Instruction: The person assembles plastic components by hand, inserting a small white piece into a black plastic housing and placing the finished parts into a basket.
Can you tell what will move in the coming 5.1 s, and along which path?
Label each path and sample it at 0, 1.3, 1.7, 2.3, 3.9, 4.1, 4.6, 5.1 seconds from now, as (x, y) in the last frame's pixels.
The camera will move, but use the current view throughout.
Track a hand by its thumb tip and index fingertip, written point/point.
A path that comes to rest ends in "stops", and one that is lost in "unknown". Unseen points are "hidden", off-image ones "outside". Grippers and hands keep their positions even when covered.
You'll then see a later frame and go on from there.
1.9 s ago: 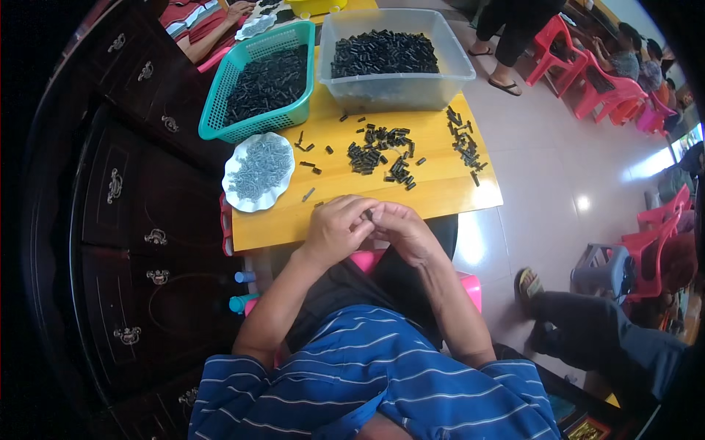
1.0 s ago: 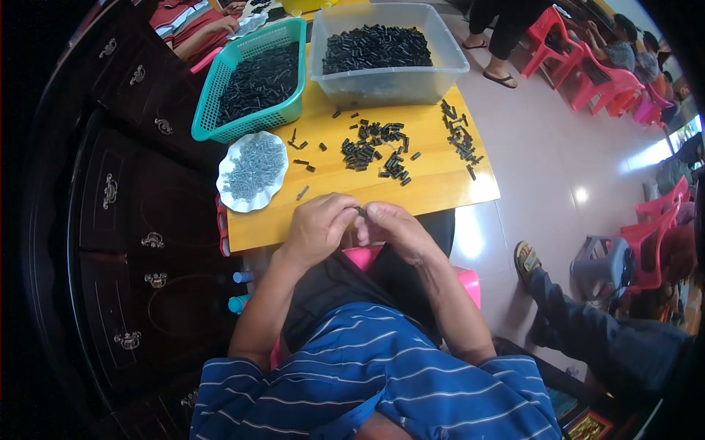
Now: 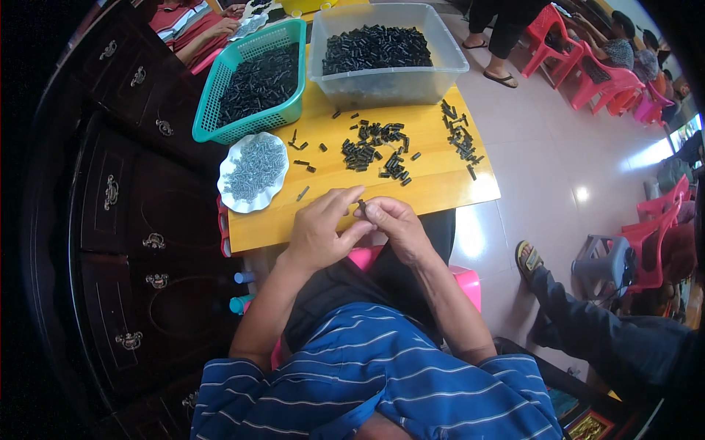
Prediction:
small black plastic housing: (362, 206) (365, 207) (364, 207) hidden (366, 205) (368, 209) (337, 202) (337, 202)
left hand: (365, 218)/(362, 189) (365, 212)/(364, 195) (360, 208)/(357, 203) (356, 205)/(350, 214) (368, 210)/(369, 194) (370, 215)/(370, 194) (304, 180)/(308, 168) (315, 198)/(313, 187)
right hand: (370, 203)/(359, 214) (376, 198)/(361, 208) (370, 203)/(362, 215) (366, 206)/(362, 227) (375, 196)/(361, 205) (372, 200)/(360, 209) (359, 221)/(359, 237) (361, 220)/(364, 233)

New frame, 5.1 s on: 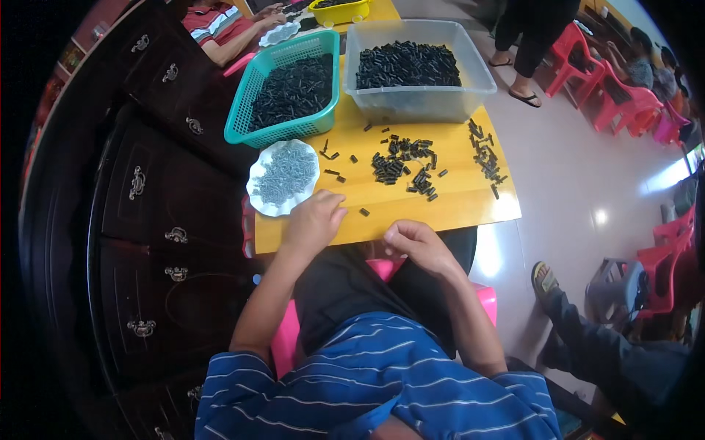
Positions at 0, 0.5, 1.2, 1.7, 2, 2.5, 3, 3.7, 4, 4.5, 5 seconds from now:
small black plastic housing: (365, 212) (365, 212) (389, 215) hidden hidden hidden hidden hidden hidden hidden hidden
small black plastic insert: hidden hidden hidden (429, 196) (439, 194) (427, 197) (411, 203) (405, 207) (405, 206) (401, 211) (400, 213)
left hand: (343, 207)/(342, 197) (352, 214)/(351, 207) (386, 217)/(387, 213) (397, 201)/(397, 192) (405, 187)/(407, 175) (404, 188)/(401, 186) (398, 200)/(398, 197) (392, 207)/(393, 199) (384, 208)/(390, 202) stops
right hand: (387, 231)/(389, 244) (386, 230)/(386, 243) (396, 216)/(396, 216) (433, 193)/(429, 194) (450, 191)/(444, 186) (436, 193)/(431, 189) (419, 200)/(414, 197) (412, 206)/(409, 202) (411, 206)/(411, 201) (406, 211)/(403, 205) (404, 214)/(403, 207)

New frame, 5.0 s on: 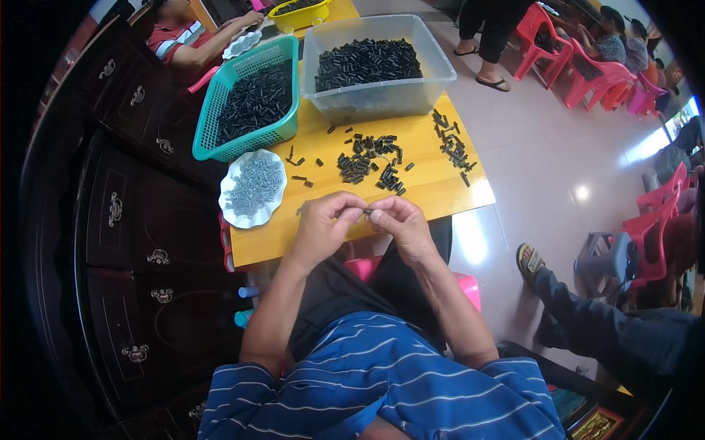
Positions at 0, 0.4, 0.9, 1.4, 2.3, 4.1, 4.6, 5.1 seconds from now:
small black plastic insert: (369, 211) (365, 211) (367, 211) (370, 213) (362, 224) (376, 205) stops
left hand: (357, 208)/(361, 203) (358, 207)/(361, 190) (366, 216)/(371, 187) (370, 216)/(373, 198) (358, 228)/(361, 215) (371, 203)/(377, 195) (385, 156)/(384, 155) (383, 152)/(379, 151)
right hand: (373, 212)/(372, 205) (371, 213)/(367, 206) (370, 210)/(366, 207) (379, 205)/(368, 209) (366, 217)/(359, 227) (381, 201)/(382, 203) stops

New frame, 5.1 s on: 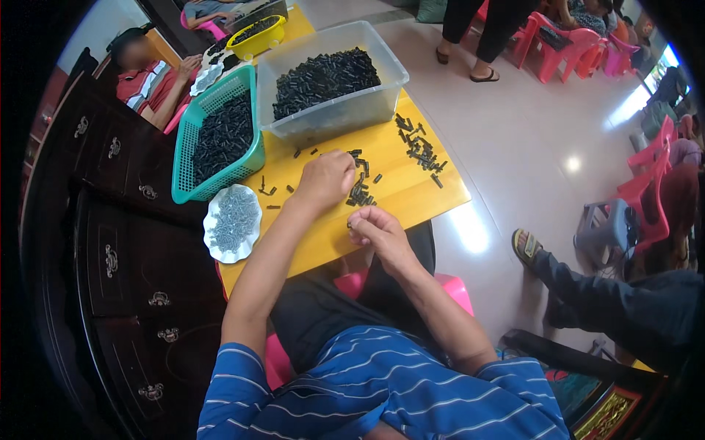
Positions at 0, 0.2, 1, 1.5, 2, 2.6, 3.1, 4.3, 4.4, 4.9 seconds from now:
left hand: (351, 168)/(347, 166) (335, 176)/(334, 176) (340, 222)/(340, 217) (343, 196)/(342, 188) (367, 172)/(362, 162) (344, 166)/(348, 162) (332, 214)/(335, 208) (333, 223)/(336, 220) stops

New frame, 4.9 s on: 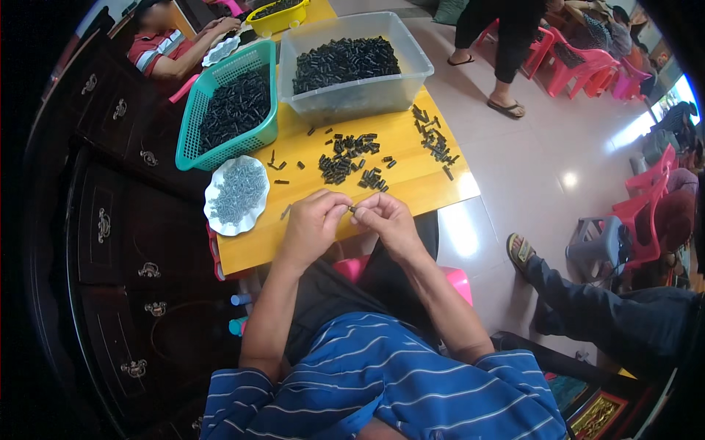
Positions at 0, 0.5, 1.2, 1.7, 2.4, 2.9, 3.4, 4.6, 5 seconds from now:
left hand: (342, 205)/(347, 200) (343, 205)/(348, 201) (356, 210)/(355, 178) (358, 212)/(355, 196) (325, 234)/(332, 230) (265, 155)/(258, 130) (351, 195)/(352, 183) (356, 155)/(357, 151) (357, 155)/(356, 156)
right hand: (359, 208)/(359, 206) (361, 208)/(359, 209) (362, 201)/(355, 201) (366, 200)/(357, 204) (374, 195)/(367, 200) (367, 201)/(360, 206) (354, 211)/(348, 218) (375, 191)/(370, 195) (374, 190)/(369, 197)

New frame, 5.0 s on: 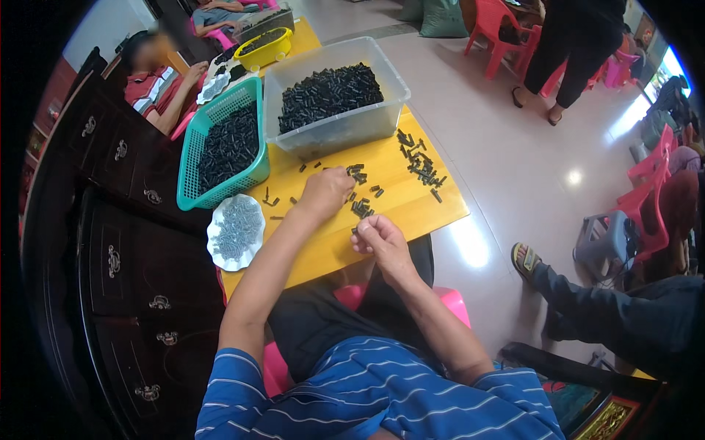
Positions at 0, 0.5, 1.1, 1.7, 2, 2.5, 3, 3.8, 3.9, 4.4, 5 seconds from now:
small black plastic insert: (355, 231) (355, 233) (356, 237) (358, 242) (356, 240) (354, 246) (357, 235) (355, 237) (358, 238) (357, 239) (349, 241)
left hand: (347, 186)/(346, 187) (348, 186)/(346, 183) (352, 223)/(349, 220) (350, 232)/(349, 228) (349, 228)/(349, 224) (345, 237)/(342, 234) (349, 241)/(347, 238) (353, 243)/(352, 242) (358, 248)/(356, 247) (348, 240)/(347, 235) (345, 249)/(342, 247)

